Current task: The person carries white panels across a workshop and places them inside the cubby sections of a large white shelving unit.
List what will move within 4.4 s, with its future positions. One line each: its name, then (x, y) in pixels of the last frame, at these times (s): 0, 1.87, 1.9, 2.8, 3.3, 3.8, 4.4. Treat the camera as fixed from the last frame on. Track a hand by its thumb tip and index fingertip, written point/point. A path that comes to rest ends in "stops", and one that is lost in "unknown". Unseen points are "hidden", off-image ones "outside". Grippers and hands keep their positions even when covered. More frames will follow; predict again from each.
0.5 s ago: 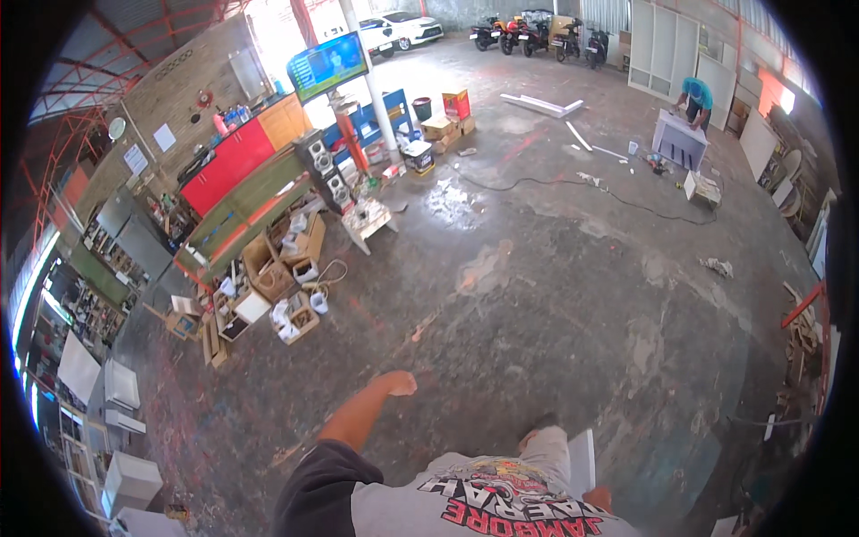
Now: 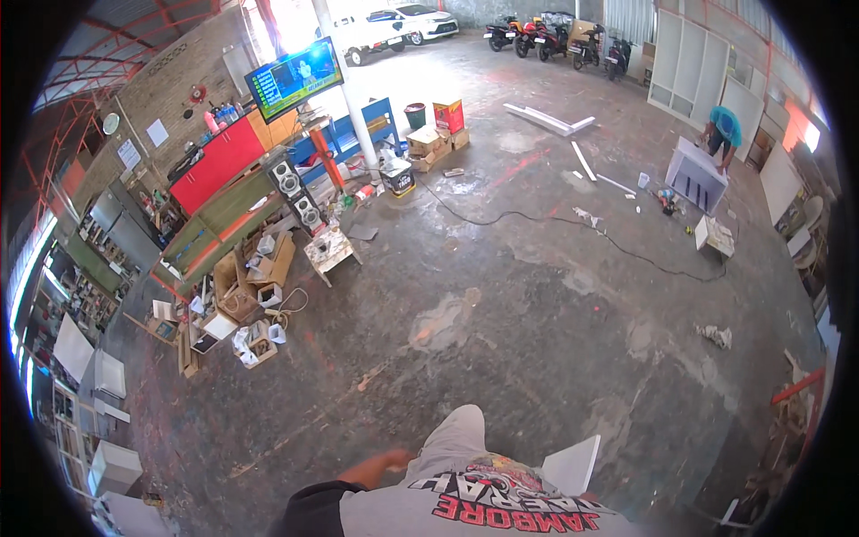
white rectangular panel: (572, 467) (643, 188) (642, 186) (647, 151) (651, 134) (662, 129) (679, 89)
left hand: (415, 467)/(415, 462) (537, 161)/(537, 165) (537, 155)/(536, 158) (586, 126)/(587, 129) (599, 93)/(599, 95) (621, 102)/(621, 104) (676, 88)/(677, 91)
right hand: (573, 496)/(581, 499) (642, 195)/(646, 203) (641, 191)/(644, 199) (649, 151)/(653, 157) (648, 134)/(649, 137) (660, 128)/(661, 132) (679, 93)/(680, 90)

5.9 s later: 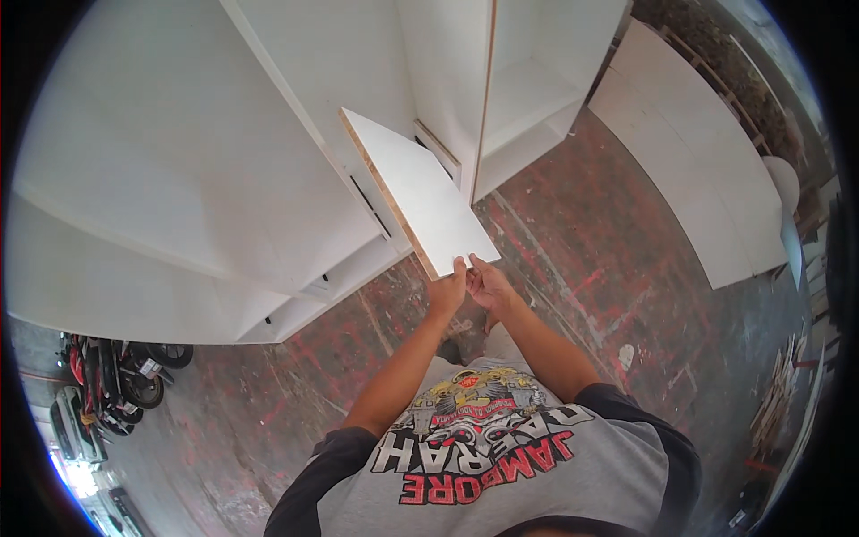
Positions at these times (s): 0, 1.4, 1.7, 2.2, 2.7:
white rectangular panel: (421, 197) (401, 175) (403, 178) (405, 181) (410, 177)
left hand: (462, 260)/(456, 256) (400, 226)/(396, 222) (396, 224)/(395, 226) (390, 228)/(394, 234) (362, 243)/(379, 237)
right hand: (473, 254)/(466, 256) (421, 212)/(421, 212) (422, 215)/(422, 216) (426, 215)/(428, 221) (465, 202)/(468, 199)

